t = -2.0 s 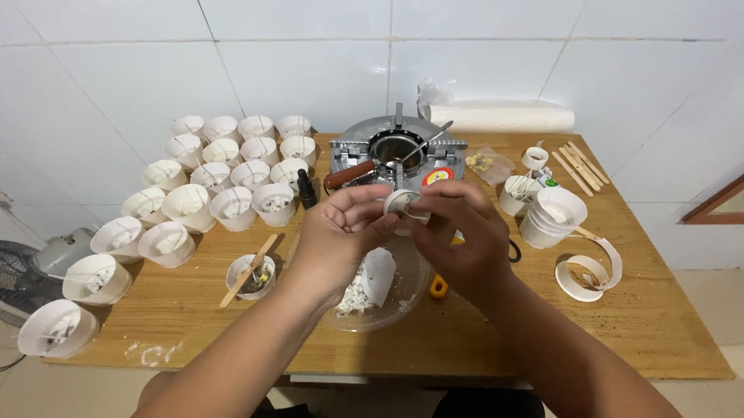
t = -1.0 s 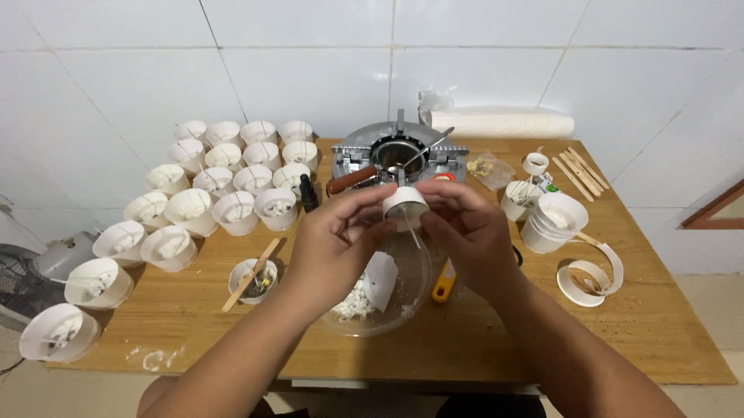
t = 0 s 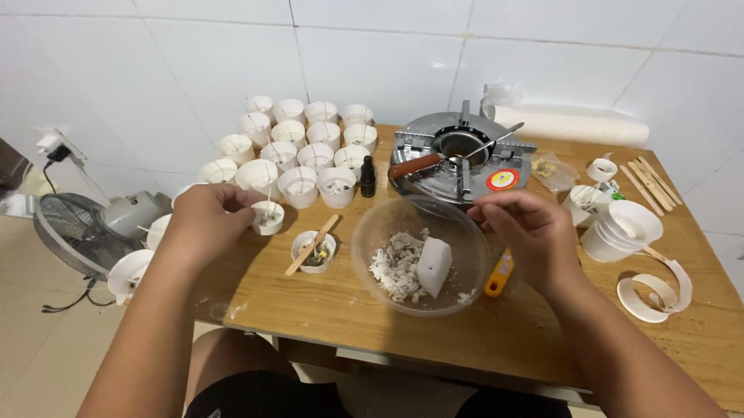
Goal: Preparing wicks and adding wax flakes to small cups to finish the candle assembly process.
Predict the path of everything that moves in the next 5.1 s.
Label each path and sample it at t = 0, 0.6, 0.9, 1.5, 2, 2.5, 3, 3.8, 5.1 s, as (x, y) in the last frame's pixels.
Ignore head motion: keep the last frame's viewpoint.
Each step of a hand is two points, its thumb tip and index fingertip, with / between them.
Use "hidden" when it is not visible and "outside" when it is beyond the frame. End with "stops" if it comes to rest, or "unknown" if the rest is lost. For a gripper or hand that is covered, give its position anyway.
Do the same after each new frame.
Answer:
small round white candle: (267, 217) (286, 223) (294, 222) stops
paper cup with dried flowers and wooden wick stick: (313, 251) (313, 251) (313, 251) (313, 251) (312, 245) (306, 236) stops
small metal pot with wooden handle: (460, 145) (460, 145) (460, 145) (460, 145) (460, 145) (460, 145) (463, 145) (460, 145) (499, 174)
long metal spoon: (489, 143) (489, 143) (489, 143) (489, 143) (489, 143) (489, 143) (489, 143) (489, 143) (538, 179)
left hand: (253, 219)/(259, 207) (269, 217)/(276, 206) (278, 215)/(279, 209) (333, 280)/(286, 219) (325, 263)/(294, 211) (450, 219)/(443, 183) (424, 172)/(419, 161) (426, 167)/(413, 167) (429, 200)/(419, 206)
right hand: (485, 210)/(475, 203) (493, 203)/(485, 197) (544, 175)/(537, 169) (524, 185)/(515, 185) (521, 186)/(512, 186) (544, 177)/(538, 174) (533, 180)/(526, 173) (525, 181)/(521, 175) (587, 165)/(569, 164)

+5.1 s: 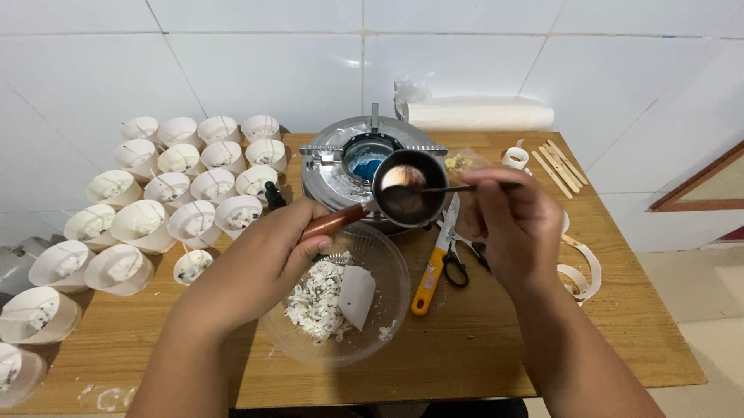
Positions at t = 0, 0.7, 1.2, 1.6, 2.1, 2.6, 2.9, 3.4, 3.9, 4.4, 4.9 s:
small metal pot with wooden handle: (409, 188) (402, 174) (403, 181) (408, 181) (405, 159) (404, 163) (401, 161) (368, 133) (369, 147) (373, 155) (375, 156)
long metal spoon: (448, 189) (443, 178) (439, 169) (438, 182) (444, 184) (445, 181) (445, 178) (413, 134) (408, 141) (408, 155) (409, 161)
left hand: (328, 239)/(321, 244) (311, 224)/(334, 196) (316, 225)/(335, 202) (331, 229)/(350, 202) (327, 219)/(342, 190) (324, 222)/(342, 196) (320, 221)/(340, 195) (303, 179)/(318, 154) (319, 164)/(331, 154) (328, 171)/(328, 168) (337, 180)/(318, 180)
right hand: (484, 180)/(466, 183) (491, 201)/(461, 202) (493, 204)/(467, 199) (471, 201)/(460, 199) (467, 175)/(445, 183) (469, 190)/(450, 195) (476, 167)/(459, 178) (475, 173)/(468, 148) (499, 165)/(489, 155) (505, 167)/(496, 157) (509, 163)/(497, 161)

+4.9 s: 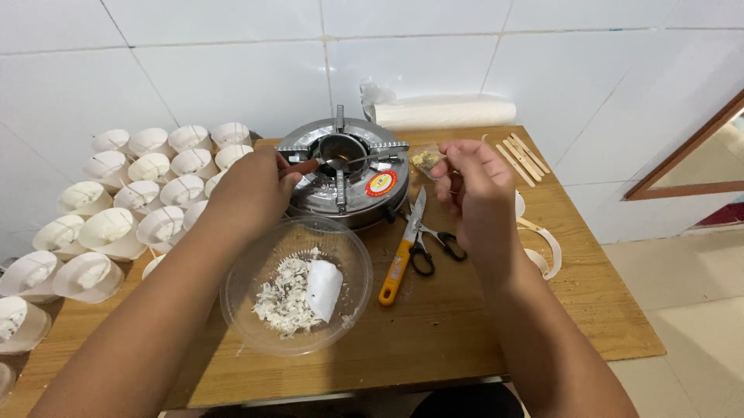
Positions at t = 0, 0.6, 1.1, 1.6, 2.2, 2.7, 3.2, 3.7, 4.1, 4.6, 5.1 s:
paper cup with dried flowers and wooden wick stick: (175, 297) (175, 297) (175, 297) (175, 297) (175, 297) (175, 297) (175, 297) (175, 297) (177, 303) (187, 299) (252, 275)
clear plastic bowl of wax flakes: (295, 287) (295, 287) (295, 287) (310, 285) (348, 283) (362, 283) stops
left hand: (299, 176)/(282, 178) (293, 187)/(268, 166) (277, 370)/(276, 321) (308, 358)/(301, 347) (336, 357)/(335, 291) (343, 387)/(349, 290) (305, 292)/(292, 246) (172, 297)/(153, 262) (188, 323)/(152, 271) (198, 314)/(171, 261) (263, 296)/(250, 231)
right hand: (456, 149)/(446, 148) (527, 127)/(516, 125) (475, 225)/(492, 186) (479, 227)/(489, 196) (468, 234)/(466, 203) (463, 236)/(467, 196) (450, 238)/(460, 194) (447, 197)/(477, 162) (453, 192)/(483, 159) (459, 180)/(482, 143) (439, 187)/(457, 160)

